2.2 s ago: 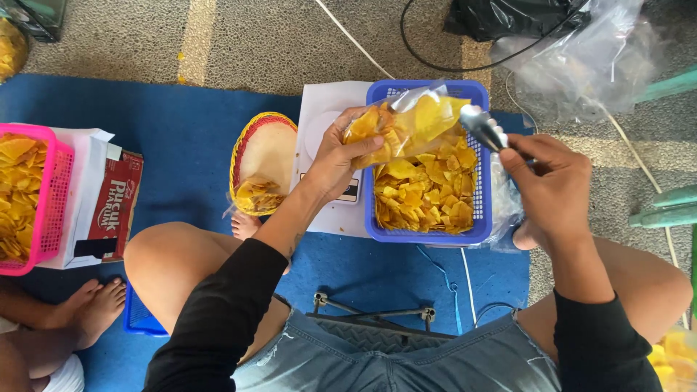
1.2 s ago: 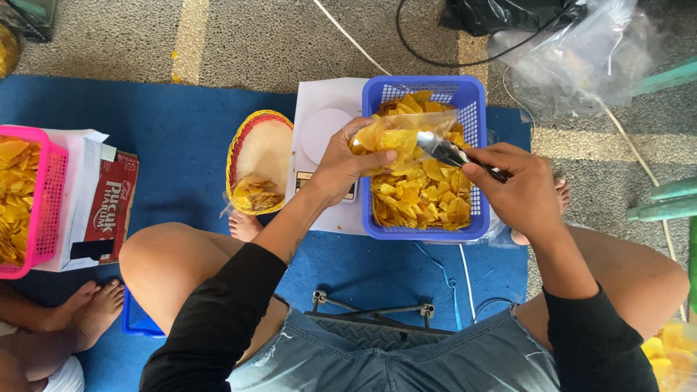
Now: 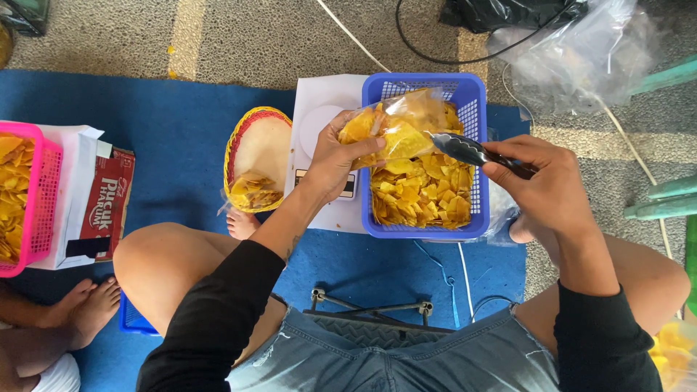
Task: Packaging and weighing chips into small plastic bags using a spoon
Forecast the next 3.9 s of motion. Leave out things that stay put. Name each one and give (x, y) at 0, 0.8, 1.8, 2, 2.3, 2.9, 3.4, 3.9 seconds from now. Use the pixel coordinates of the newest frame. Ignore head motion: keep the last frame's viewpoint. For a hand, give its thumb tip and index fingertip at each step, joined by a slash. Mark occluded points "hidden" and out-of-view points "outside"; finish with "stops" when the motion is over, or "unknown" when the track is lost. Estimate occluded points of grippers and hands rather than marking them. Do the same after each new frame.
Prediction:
small clear plastic bag of chips: (390, 131) (399, 135) (375, 115) (377, 110) (377, 107) (373, 103) (387, 127) (415, 152)
metal tongs with black grips: (484, 156) (479, 163) (489, 158) (454, 178) (474, 162) (459, 157) (490, 137) (472, 170)
yellow chip: hidden hidden hidden hidden hidden hidden (451, 107) (428, 152)
left hand: (384, 143)/(371, 118) (393, 152)/(381, 123) (361, 129)/(356, 109) (359, 118)/(350, 110) (359, 113)/(351, 104) (356, 112)/(347, 98) (360, 138)/(359, 122) (393, 161)/(391, 134)
right hand: (483, 166)/(484, 145) (484, 170)/(481, 153) (489, 171)/(492, 151) (448, 189)/(451, 168) (471, 175)/(484, 157) (454, 162)/(456, 154) (499, 150)/(495, 138) (479, 177)/(472, 172)

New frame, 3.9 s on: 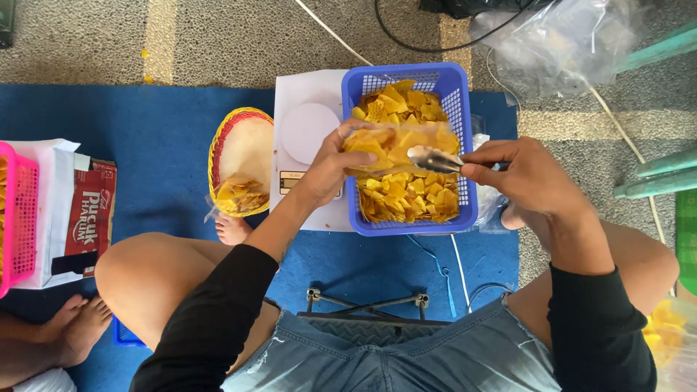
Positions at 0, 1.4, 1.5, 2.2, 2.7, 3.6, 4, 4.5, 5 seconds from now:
small clear plastic bag of chips: (396, 148) (368, 98) (368, 97) (351, 104) (353, 101) (362, 111) (382, 124) (387, 127) (388, 136)
metal tongs with black grips: (455, 163) (451, 155) (452, 152) (437, 145) (436, 135) (492, 106) (492, 109) (459, 144) (448, 147)
yellow chip: hidden hidden hidden hidden (432, 132) (442, 83) (447, 76) (409, 126) (395, 135)
left hand: (374, 159)/(371, 131) (342, 111)/(337, 95) (343, 112)/(336, 95) (333, 112)/(324, 97) (337, 110)/(327, 95) (348, 126)/(333, 109) (366, 137)/(354, 111) (379, 144)/(365, 112) (376, 143)/(365, 116)
right hand: (463, 170)/(455, 165) (445, 163)/(455, 150) (448, 160)/(459, 147) (431, 158)/(438, 144) (436, 148)/(443, 127) (496, 119)/(490, 109) (493, 119)/(485, 119) (466, 151)/(462, 142) (455, 157)/(449, 147)

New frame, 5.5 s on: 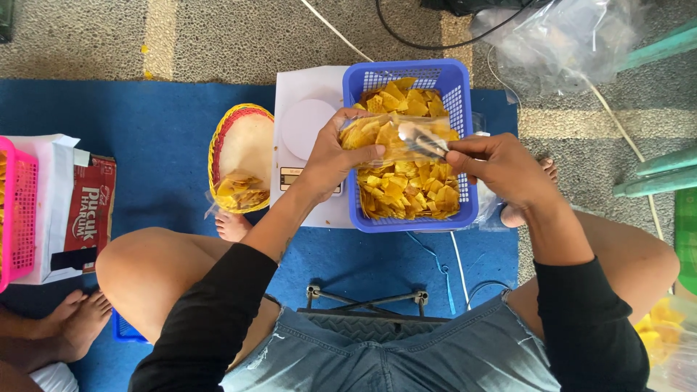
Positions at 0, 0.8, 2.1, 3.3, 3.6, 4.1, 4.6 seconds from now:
small clear plastic bag of chips: (392, 135) (372, 110) (351, 89) (378, 117) (390, 129) (391, 136) (398, 137)
metal tongs with black grips: (440, 148) (471, 129) (449, 130) (487, 133) (462, 147) (456, 147) (468, 147)
yellow chip: hidden hidden (410, 118) (433, 112) (406, 130) (397, 137) (410, 137)
left hand: (381, 148)/(369, 115) (363, 127)/(350, 106) (342, 102)/(328, 90) (359, 131)/(352, 108) (370, 142)/(365, 114) (380, 146)/(372, 116) (372, 143)/(376, 109)
right hand: (449, 159)/(445, 147) (479, 145)/(476, 129) (447, 139)/(450, 132) (496, 145)/(487, 131) (471, 158)/(460, 144) (464, 157)/(458, 144) (479, 155)/(473, 147)

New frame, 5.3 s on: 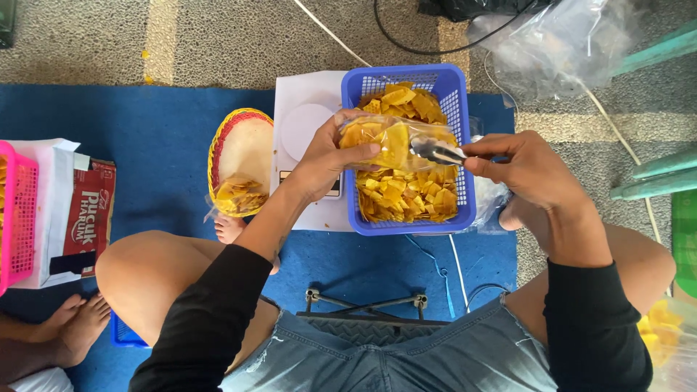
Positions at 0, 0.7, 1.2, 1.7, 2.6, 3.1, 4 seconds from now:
small clear plastic bag of chips: (392, 142) (396, 148) (360, 103) (363, 99) (350, 92) (341, 91) (365, 111)
metal tongs with black grips: (455, 157) (444, 163) (462, 147) (459, 147) (421, 132) (413, 122) (496, 130)
yellow chip: hidden hidden hidden hidden hidden (396, 101) (445, 71)
left hand: (379, 150)/(371, 117) (386, 158)/(378, 122) (344, 108)/(338, 93) (346, 104)/(343, 89) (335, 105)/(332, 85) (327, 103)/(323, 82) (345, 124)/(342, 100)
right hand: (465, 165)/(460, 149) (452, 171)/(447, 156) (471, 158)/(471, 143) (453, 155)/(463, 143) (421, 137)/(425, 138) (415, 130)/(419, 133) (500, 132)/(490, 125)

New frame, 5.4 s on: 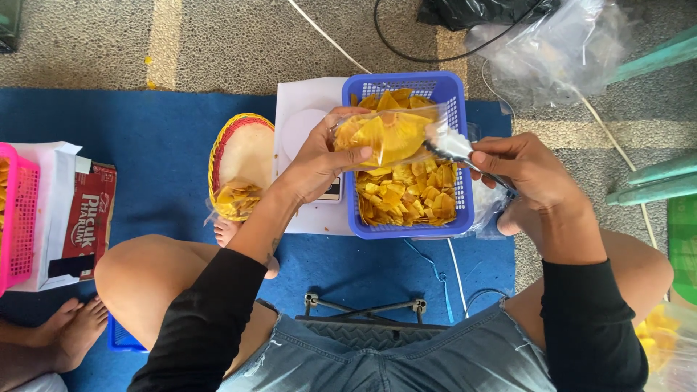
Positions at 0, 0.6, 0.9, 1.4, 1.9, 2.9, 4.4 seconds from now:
small clear plastic bag of chips: (388, 134) (386, 138) (389, 142) (390, 142) (362, 121) (310, 134) (317, 132)
metal tongs with black grips: (468, 157) (460, 162) (457, 161) (446, 166) (472, 148) (458, 154) (464, 146)
yellow chip: (401, 136) (394, 142) (392, 144) (385, 145) hidden hidden hidden
left hand: (370, 151)/(366, 117) (361, 138)/(357, 116) (369, 141)/(364, 118) (376, 150)/(369, 114) (344, 135)/(337, 108) (305, 139)/(295, 131) (322, 117)/(297, 95)
right hand: (472, 161)/(459, 156) (468, 170)/(455, 160) (465, 169)/(454, 160) (457, 175)/(448, 162) (479, 152)/(468, 151) (466, 159)/(459, 159) (472, 155)/(466, 152)

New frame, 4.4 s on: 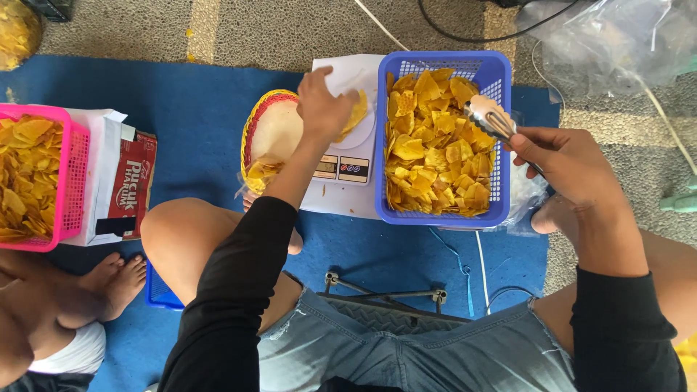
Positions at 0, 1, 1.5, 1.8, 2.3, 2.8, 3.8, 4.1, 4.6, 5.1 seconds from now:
small clear plastic bag of chips: (348, 109) (340, 89) (415, 130) (419, 130) (428, 133) (421, 123) (348, 109) (351, 103) stops
metal tongs with black grips: (505, 131) (496, 128) (502, 131) (496, 146) (486, 155) (501, 141) (520, 145) (524, 139) (520, 139) (518, 139)
left hand: (355, 93)/(331, 69) (346, 114)/(328, 82) (403, 163)/(411, 113) (404, 159)/(415, 109) (413, 160)/(424, 115) (400, 153)/(408, 107) (359, 132)/(324, 81) (362, 115)/(329, 55) (361, 119)/(327, 60) (359, 120)/(326, 60)
right hand: (513, 141)/(506, 138) (506, 144)/(503, 132) (512, 144)/(506, 130) (507, 156)/(498, 140) (495, 162)/(489, 149) (513, 152)/(507, 143) (525, 151)/(527, 147) (526, 147)/(532, 141) (520, 146)/(527, 138) (520, 147)/(527, 138)

